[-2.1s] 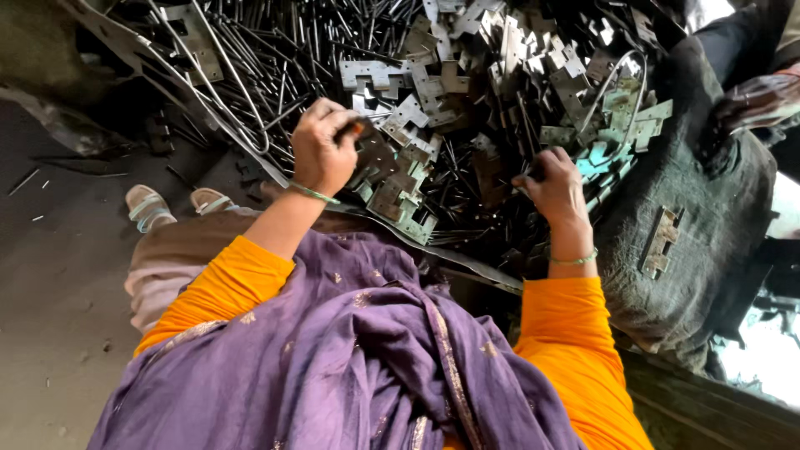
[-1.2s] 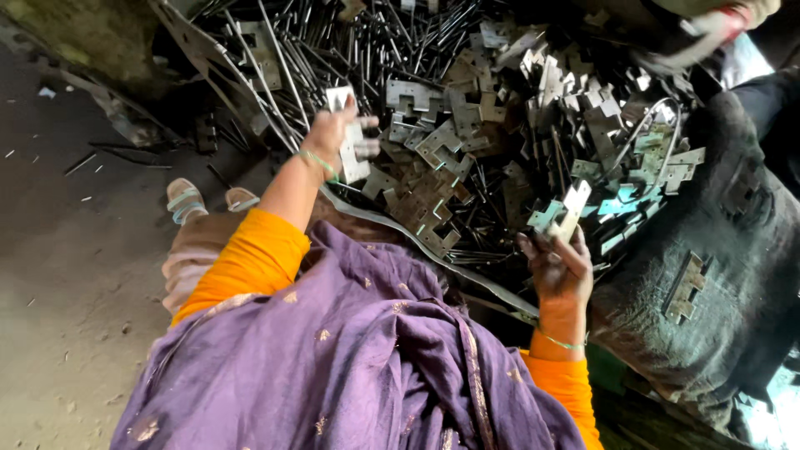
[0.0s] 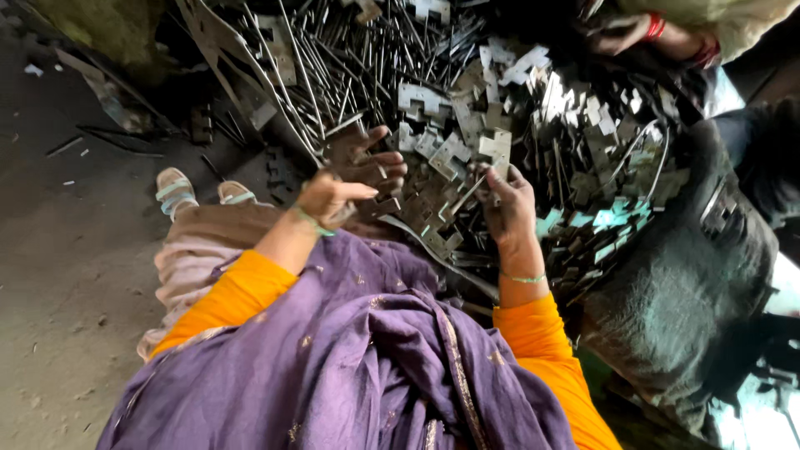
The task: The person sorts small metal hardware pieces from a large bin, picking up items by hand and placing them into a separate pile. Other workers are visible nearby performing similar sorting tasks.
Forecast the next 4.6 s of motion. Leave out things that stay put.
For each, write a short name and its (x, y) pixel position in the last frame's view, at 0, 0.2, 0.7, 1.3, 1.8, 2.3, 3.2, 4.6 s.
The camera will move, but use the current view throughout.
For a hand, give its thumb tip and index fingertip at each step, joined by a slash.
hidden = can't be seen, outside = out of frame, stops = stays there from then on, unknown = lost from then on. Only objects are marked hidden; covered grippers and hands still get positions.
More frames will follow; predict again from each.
notched metal hinge leaf: (354, 156) (401, 206) (400, 215) (703, 259) (675, 289) hidden hidden hidden
notched metal hinge leaf: (496, 155) (455, 189) (410, 232) (713, 263) (682, 292) hidden hidden hidden
notched metal hinge leaf: hidden hidden hidden hidden (401, 160) (375, 118) (388, 202) (678, 291)
notched metal hinge leaf: hidden hidden hidden hidden hidden (533, 222) (489, 206) (686, 295)
left hand: (371, 195)/(378, 132) (412, 219)/(422, 176) (416, 210)/(427, 209) (376, 173)/(360, 158) (417, 157)/(417, 153) (363, 130)/(369, 121) (396, 179)/(410, 171) (312, 111)/(371, 124)
right hand: (489, 165)/(490, 151) (458, 182)/(462, 166) (421, 252)/(421, 215) (682, 276)/(717, 261) (550, 253)/(562, 222) (548, 229)/(553, 211) (476, 228)/(499, 183) (551, 247)/(547, 222)

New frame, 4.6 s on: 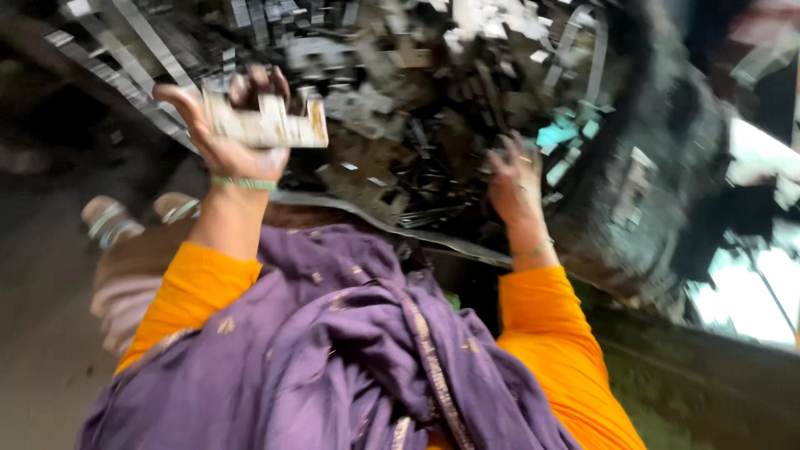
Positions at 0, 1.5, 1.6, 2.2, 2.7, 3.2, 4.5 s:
notched metal hinge leaf: (265, 124) (300, 158) (340, 165) (605, 179) (640, 185) hidden hidden
notched metal hinge leaf: hidden (434, 175) (427, 159) (613, 182) (645, 188) hidden hidden
notched metal hinge leaf: hidden hidden hidden (405, 203) (406, 186) (300, 98) (273, 141)
left hand: (155, 96)/(239, 92) (303, 131)/(315, 122) (329, 141)/(349, 131) (403, 215)/(423, 191) (382, 180)/(396, 174) (297, 145)/(295, 73) (286, 154)/(284, 129)
right hand: (499, 173)/(489, 148) (433, 183)/(447, 133) (423, 179)/(434, 124) (606, 199)/(626, 159) (627, 211)/(644, 181) (511, 170)/(522, 142) (515, 190)/(525, 171)

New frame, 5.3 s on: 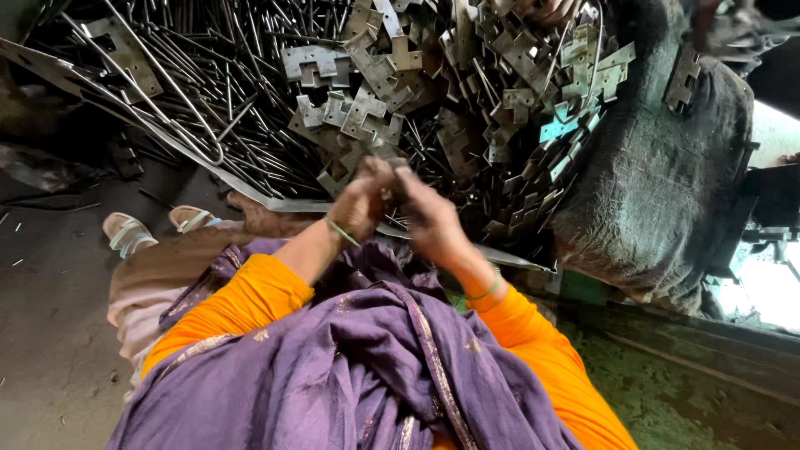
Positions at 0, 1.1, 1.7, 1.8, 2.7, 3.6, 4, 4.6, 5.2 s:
notched metal hinge leaf: (375, 172) (617, 177) (617, 177) (617, 177) hidden hidden hidden hidden hidden
notched metal hinge leaf: (392, 177) (626, 179) (626, 179) (626, 179) hidden hidden hidden hidden hidden
notched metal hinge leaf: hidden (230, 123) (293, 128) (293, 133) (400, 159) (617, 188) (617, 188) hidden hidden
rusty metal hinge leaf: hidden hidden (445, 172) (463, 174) (421, 160) (626, 189) (626, 189) hidden hidden
notched metal hinge leaf: hidden hidden hidden hidden hidden (288, 132) (211, 103) (281, 171) (323, 175)
notched metal hinge leaf: hidden hidden hidden hidden hidden hidden hidden (502, 180) (404, 151)
left hand: (384, 165)/(391, 144) (262, 129)/(245, 94) (277, 140)/(283, 134) (284, 143)/(285, 137) (400, 170)/(397, 144) (298, 142)/(283, 105) (254, 133)/(248, 107) (264, 165)/(267, 161) (314, 150)/(334, 139)
right hand: (408, 204)/(410, 165) (427, 153)/(441, 140) (473, 161)/(472, 151) (505, 159)/(503, 153) (440, 190)/(437, 150) (451, 141)/(438, 110) (427, 155)/(421, 151) (531, 149)/(525, 149) (402, 177)/(406, 142)

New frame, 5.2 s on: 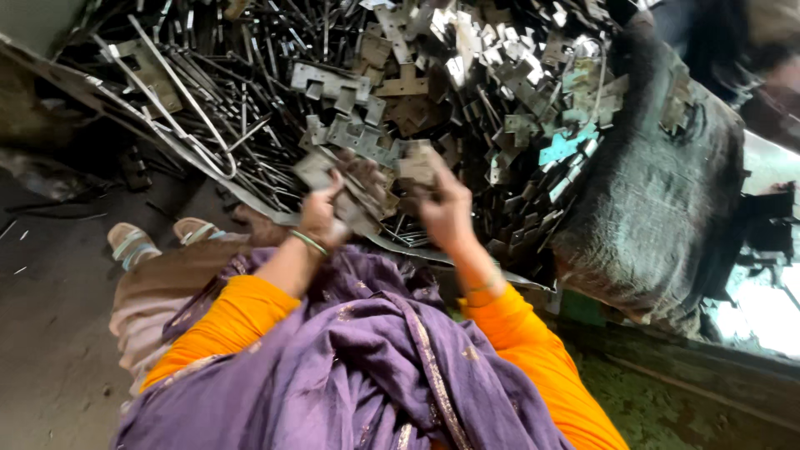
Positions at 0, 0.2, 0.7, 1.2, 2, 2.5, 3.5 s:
notched metal hinge leaf: (338, 189) (366, 180) (664, 202) (625, 210) hidden hidden hidden
notched metal hinge leaf: (416, 169) (378, 187) (669, 205) (634, 214) hidden hidden hidden
notched metal hinge leaf: hidden hidden hidden (373, 128) (223, 85) (244, 123) (413, 189)
notched metal hinge leaf: hidden hidden hidden hidden (499, 135) (459, 182) (427, 190)
left hand: (329, 165)/(349, 155) (375, 171)/(397, 173) (382, 165)/(391, 139) (372, 148)/(379, 145) (243, 114)/(240, 90) (232, 136)/(230, 132) (390, 204)/(392, 183)
right hand: (412, 193)/(417, 161) (396, 226)/(386, 184) (639, 224)/(671, 194) (497, 164)/(514, 135) (501, 140)/(505, 118) (474, 190)/(477, 177) (448, 207)/(442, 181)

